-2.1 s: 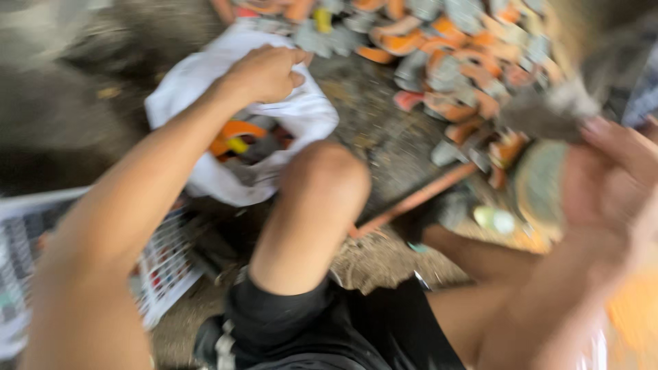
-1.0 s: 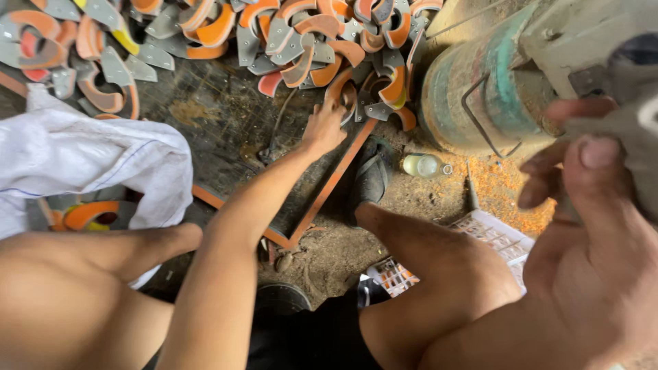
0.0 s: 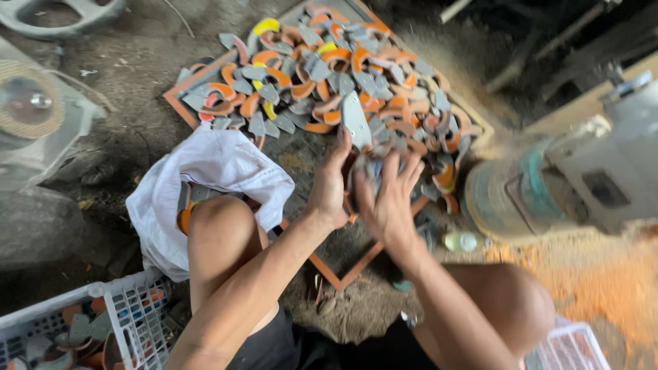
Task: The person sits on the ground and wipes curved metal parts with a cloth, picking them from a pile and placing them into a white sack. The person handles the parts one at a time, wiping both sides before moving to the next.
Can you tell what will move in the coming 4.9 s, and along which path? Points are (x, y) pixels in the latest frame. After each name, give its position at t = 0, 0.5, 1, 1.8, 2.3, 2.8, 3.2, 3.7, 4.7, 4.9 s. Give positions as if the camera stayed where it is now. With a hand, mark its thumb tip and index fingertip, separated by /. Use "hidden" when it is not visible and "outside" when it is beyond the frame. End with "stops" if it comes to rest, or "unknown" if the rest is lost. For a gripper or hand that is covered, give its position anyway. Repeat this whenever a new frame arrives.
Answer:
grey wiping cloth: (370, 175) (398, 146) (406, 144) (362, 176) (379, 178) (485, 136) (398, 165) (379, 192) (373, 165) (374, 157)
curved metal part with orange grip: (355, 139) (372, 202) (372, 204) (359, 200) (352, 198) (374, 188) (362, 142) (365, 152) (319, 114) (344, 91)
left hand: (341, 132)/(368, 134) (369, 163)/(390, 178) (374, 162)/(395, 185) (352, 159)/(367, 154) (345, 149)/(366, 165) (339, 153)/(369, 180) (358, 153)/(360, 139) (370, 165)/(379, 153) (327, 123)/(337, 106) (331, 110)/(310, 79)
right hand: (360, 170)/(382, 149) (395, 127)/(398, 119) (409, 110)/(420, 101) (371, 139)/(383, 105) (368, 176)/(385, 132) (475, 94)/(464, 97) (432, 126)/(393, 127) (396, 129)/(391, 126) (366, 165)/(364, 149) (361, 164)/(374, 169)

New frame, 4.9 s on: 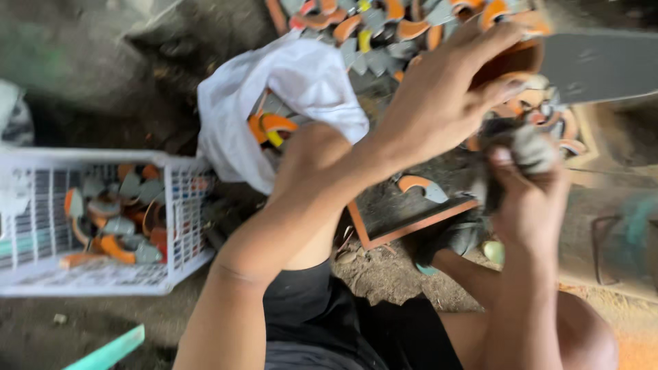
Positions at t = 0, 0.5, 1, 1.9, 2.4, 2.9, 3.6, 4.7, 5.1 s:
grey wiping cloth: (519, 154) (525, 164) (505, 161) (475, 157) (465, 160) (479, 171) (479, 177) (474, 173) (440, 167)
curved metal part with orange grip: (550, 64) (262, 99) hidden hidden hidden hidden hidden hidden hidden
small bottle of yellowish liquid: (495, 252) (495, 252) (495, 252) (495, 252) (538, 243) (504, 197) (495, 196) (530, 224) (534, 263)
left hand: (516, 80)/(517, 32) (257, 112)/(257, 96) (132, 118)/(125, 109) (481, 133)/(490, 143) (469, 137)/(477, 136) (489, 138)/(495, 147) (489, 143)/(498, 154) (490, 144)/(482, 156) (459, 164)/(456, 167)
right hand: (496, 154)/(512, 167) (529, 139)/(528, 123) (439, 98)/(438, 75) (521, 271)/(547, 289) (536, 241)/(575, 254) (489, 220)/(520, 182) (491, 224)/(514, 188) (515, 229)/(547, 206) (540, 250)/(561, 254)

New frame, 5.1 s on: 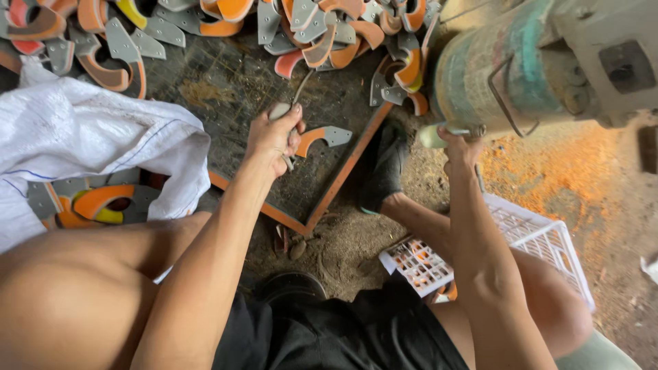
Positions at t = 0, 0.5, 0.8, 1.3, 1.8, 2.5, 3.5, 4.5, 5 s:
grey wiping cloth: (284, 123) (293, 130) (301, 136) (327, 154) (429, 149) (364, 178) (464, 190) (388, 220) (403, 206)
curved metal part with orange grip: (322, 137) (326, 132) (321, 132) (369, 106) (159, 133) (337, 163) (349, 158) (350, 249) (335, 237)
left hand: (302, 106)/(300, 112) (314, 126)/(315, 120) (322, 138)/(313, 119) (369, 161)/(380, 109) outside/(242, 45) (295, 116)/(341, 83) (260, 99)/(343, 97) (293, 142)/(372, 176) (372, 171)/(376, 105)
right hand: (439, 127)/(459, 118) (448, 129)/(476, 126) (437, 127)/(445, 117) (409, 147)/(364, 121) (533, 128)/(461, 108) (348, 179)/(377, 94) (501, 196)/(460, 93) (356, 241)/(364, 164) (363, 200)/(381, 154)

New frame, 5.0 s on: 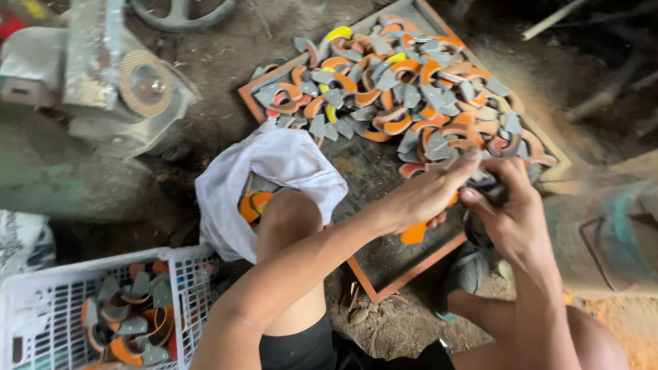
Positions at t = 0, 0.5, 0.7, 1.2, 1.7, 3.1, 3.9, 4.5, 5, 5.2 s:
grey wiping cloth: (483, 200) (473, 193) (472, 183) (451, 183) (477, 184) (477, 181) (460, 189) (473, 180) (502, 164) (526, 170)
curved metal part with orange grip: (437, 211) (431, 211) (433, 212) (418, 205) (434, 187) (446, 189) (426, 202) (432, 186) (444, 174) (445, 160)
left hand: (474, 158)/(478, 156) (464, 147)/(474, 182) (453, 145)/(478, 182) (426, 139)/(451, 173) (416, 131)/(453, 176) (445, 141)/(476, 160) (442, 133)/(452, 169) (424, 124)/(447, 176) (431, 125)/(455, 161) (436, 123)/(464, 133)
right hand: (461, 190)/(477, 169) (455, 188)/(463, 165) (460, 173)/(471, 158) (446, 171)/(470, 137) (500, 143)/(490, 138) (487, 143)/(488, 148) (448, 163)/(465, 148) (469, 151)/(471, 137) (551, 124)/(524, 130) (574, 135)/(551, 135)

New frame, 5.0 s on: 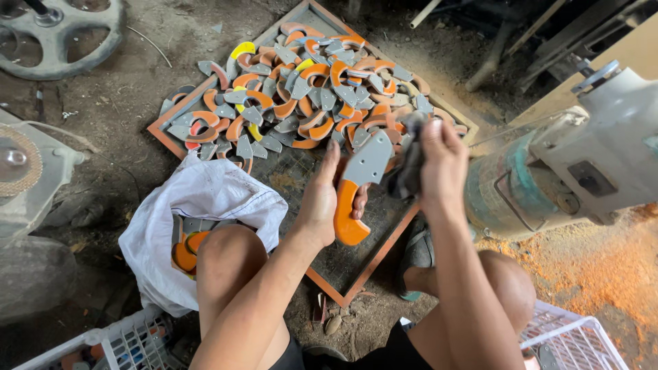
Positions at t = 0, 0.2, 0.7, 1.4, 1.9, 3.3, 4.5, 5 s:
grey wiping cloth: (407, 162) (428, 163) (373, 180) (374, 193) (371, 191) (361, 179) (447, 154) hidden
curved metal part with orange grip: (358, 185) (353, 173) (343, 168) (356, 160) (361, 152) (331, 140) (394, 165) (91, 320)
left hand: (333, 143)/(365, 170) (334, 142)/(364, 144) (323, 143)/(330, 141) (348, 143)/(355, 136) (353, 150)/(358, 140) (307, 121)/(347, 123) (405, 156)/(397, 125) (86, 298)/(93, 288)
right hand: (434, 120)/(416, 129) (454, 126)/(438, 129) (344, 192)/(363, 156) (359, 174)/(365, 160) (352, 177)/(360, 158) (382, 152)/(370, 142) (440, 113)/(437, 126) unknown

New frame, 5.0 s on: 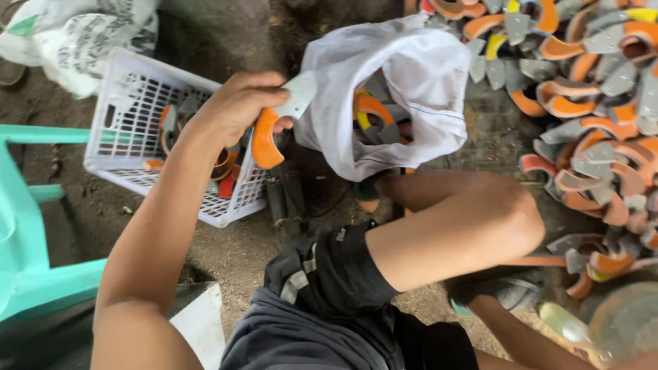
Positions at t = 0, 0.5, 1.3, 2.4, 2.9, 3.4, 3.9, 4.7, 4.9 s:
grey wiping cloth: hidden hidden hidden outside (539, 280) (557, 327) outside (619, 305) (600, 297)
curved metal part with orange grip: (280, 115) (335, 121) hidden hidden hidden hidden hidden hidden hidden
curved metal part with dusty orange grip: hidden hidden hidden (598, 242) (646, 245) (520, 306) (553, 320) (533, 305) (517, 295)
left hand: (292, 97)/(298, 93) (310, 109)/(327, 93) outside (618, 203)/(606, 200) (626, 235)/(649, 239) (568, 259)/(601, 272) (593, 294)/(580, 315) (572, 266)/(558, 302) (556, 255)/(552, 289)

